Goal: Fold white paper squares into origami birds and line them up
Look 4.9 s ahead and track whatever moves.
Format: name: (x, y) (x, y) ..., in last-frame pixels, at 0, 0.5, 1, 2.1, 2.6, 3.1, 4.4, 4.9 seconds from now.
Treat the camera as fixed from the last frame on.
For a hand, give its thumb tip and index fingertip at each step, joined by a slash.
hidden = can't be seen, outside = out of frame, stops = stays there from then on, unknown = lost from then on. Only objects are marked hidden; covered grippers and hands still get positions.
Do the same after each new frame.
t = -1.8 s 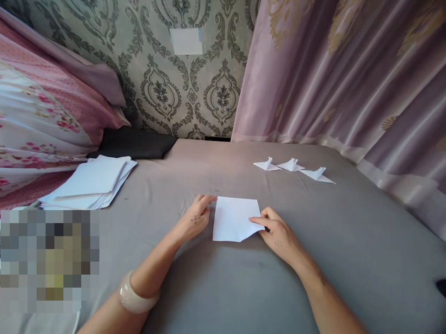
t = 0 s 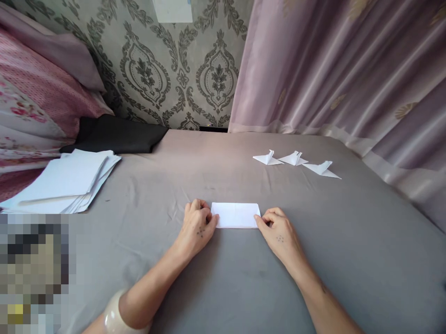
left hand: (215, 215)/(211, 225) (214, 215)/(209, 226) (215, 215)/(210, 224) (213, 223)/(220, 219) (209, 224)/(218, 222) (210, 224)/(227, 229) (227, 225)/(224, 224) (217, 229)/(220, 223)
right hand: (257, 217)/(262, 230) (256, 216)/(263, 228) (257, 216)/(262, 223) (220, 224)/(243, 217) (218, 223)/(245, 209) unknown

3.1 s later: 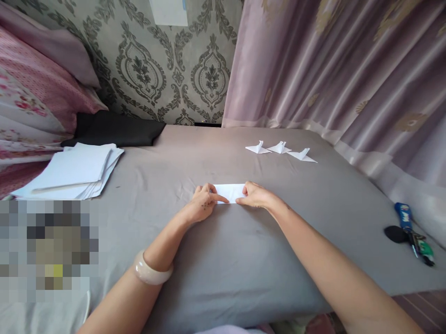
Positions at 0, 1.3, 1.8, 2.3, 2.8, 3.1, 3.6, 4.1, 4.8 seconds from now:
white paper square: (229, 193) (233, 192) (231, 193) (233, 193) (235, 195) (236, 193) (241, 188) (236, 194) (235, 189)
left hand: (214, 200)/(228, 204) (228, 201)/(225, 200) (220, 204)/(222, 200) (214, 204)/(218, 202) (211, 198)/(214, 195) (225, 195)/(226, 182) (225, 191)/(227, 193) (219, 200)/(230, 192) (222, 189)/(218, 200)

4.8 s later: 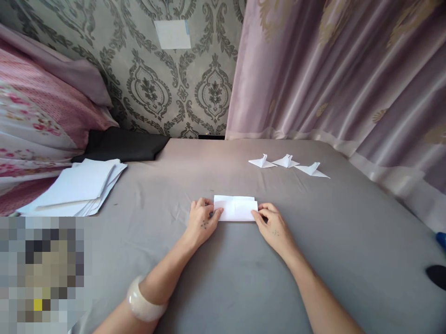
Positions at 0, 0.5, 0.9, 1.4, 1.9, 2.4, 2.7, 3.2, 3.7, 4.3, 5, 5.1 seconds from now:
white paper square: (235, 209) (234, 207) (235, 207) (235, 207) (232, 207) (234, 206) (231, 207) (230, 206) (233, 208) (234, 207) (225, 199) (228, 198)
left hand: (221, 209)/(216, 221) (218, 205)/(214, 215) (219, 205)/(214, 215) (218, 205)/(214, 216) (219, 205)/(213, 214) (225, 211)/(226, 207) (222, 214)/(222, 207) (213, 216)/(219, 209) (209, 217)/(219, 210) (212, 216)/(215, 202) (224, 218)/(231, 216) (229, 222)/(233, 219)
right hand: (253, 212)/(254, 220) (252, 206)/(257, 218) (253, 205)/(257, 217) (253, 205)/(256, 216) (250, 208)/(246, 209) (240, 212)/(243, 210) (227, 215)/(240, 208) (236, 217)/(242, 208) (246, 210)/(248, 207) (259, 215)/(255, 209) (252, 221)/(246, 201) (248, 224)/(236, 211)

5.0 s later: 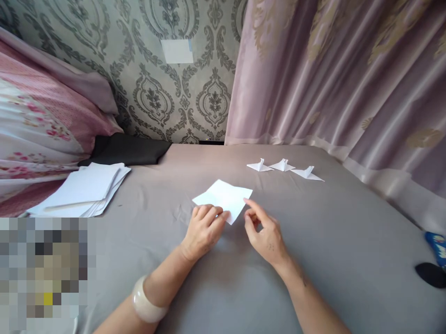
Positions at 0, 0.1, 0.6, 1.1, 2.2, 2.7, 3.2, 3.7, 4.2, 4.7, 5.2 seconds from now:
white paper square: (224, 199) (226, 198) (228, 202) (227, 204) (234, 217) (221, 207) (221, 206) (220, 203) stops
left hand: (223, 217)/(229, 215) (227, 221)/(232, 218) (210, 206)/(207, 197) (219, 203)/(216, 197) (220, 208)/(221, 207) (209, 203)/(205, 198) (205, 208)/(204, 200) (228, 224)/(230, 221) (231, 221)/(229, 228) (235, 217)/(229, 225) (235, 214)/(229, 223)
right hand: (249, 219)/(244, 201) (245, 223)/(234, 210) (253, 219)/(240, 212) (246, 213)/(246, 202) (252, 211)/(248, 209) (250, 224)/(241, 212) (245, 225)/(235, 218) (241, 224)/(235, 221) (253, 225)/(244, 221) (250, 225)/(244, 226) (248, 221)/(245, 225)

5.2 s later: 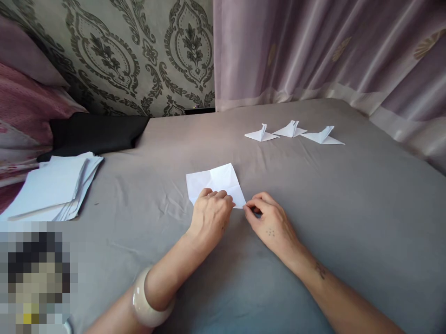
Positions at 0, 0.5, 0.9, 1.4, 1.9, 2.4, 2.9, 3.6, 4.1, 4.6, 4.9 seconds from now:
left hand: (232, 201)/(226, 211) (233, 199)/(226, 209) (233, 199)/(227, 209) (233, 200)/(225, 209) (233, 200)/(226, 208) (219, 203)/(220, 204) (208, 202)/(207, 206) unknown
right hand: (249, 207)/(245, 212) (248, 207)/(246, 211) (248, 207)/(246, 211) (260, 211)/(249, 206) (260, 217)/(243, 212) (246, 219)/(230, 208) (235, 223)/(229, 208) (230, 227)/(227, 205) (228, 227)/(225, 205) (227, 227)/(225, 206) (224, 228)/(222, 207)

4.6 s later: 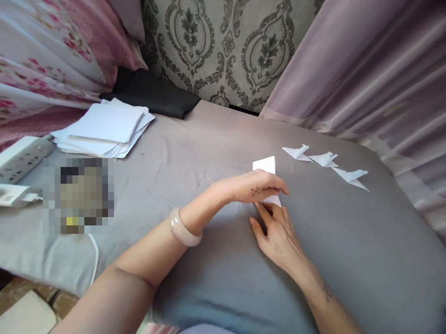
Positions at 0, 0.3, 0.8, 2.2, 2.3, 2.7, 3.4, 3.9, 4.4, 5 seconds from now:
white paper square: (266, 180) (259, 179) (251, 183) (260, 180) (260, 181) (261, 182) stops
left hand: (275, 191)/(288, 198) (269, 187)/(281, 193) (236, 152)/(235, 155) (236, 201)/(251, 199) (236, 201)/(251, 198) (235, 200)/(254, 199) (234, 203)/(251, 199) stops
right hand: (254, 219)/(255, 201) (252, 219)/(252, 201) (251, 219)/(253, 199) (251, 218)/(251, 200) (251, 218)/(253, 200) (255, 217)/(253, 201) (272, 215)/(263, 206) (273, 203)/(268, 201) (274, 201)/(269, 208) (273, 203)/(269, 206)

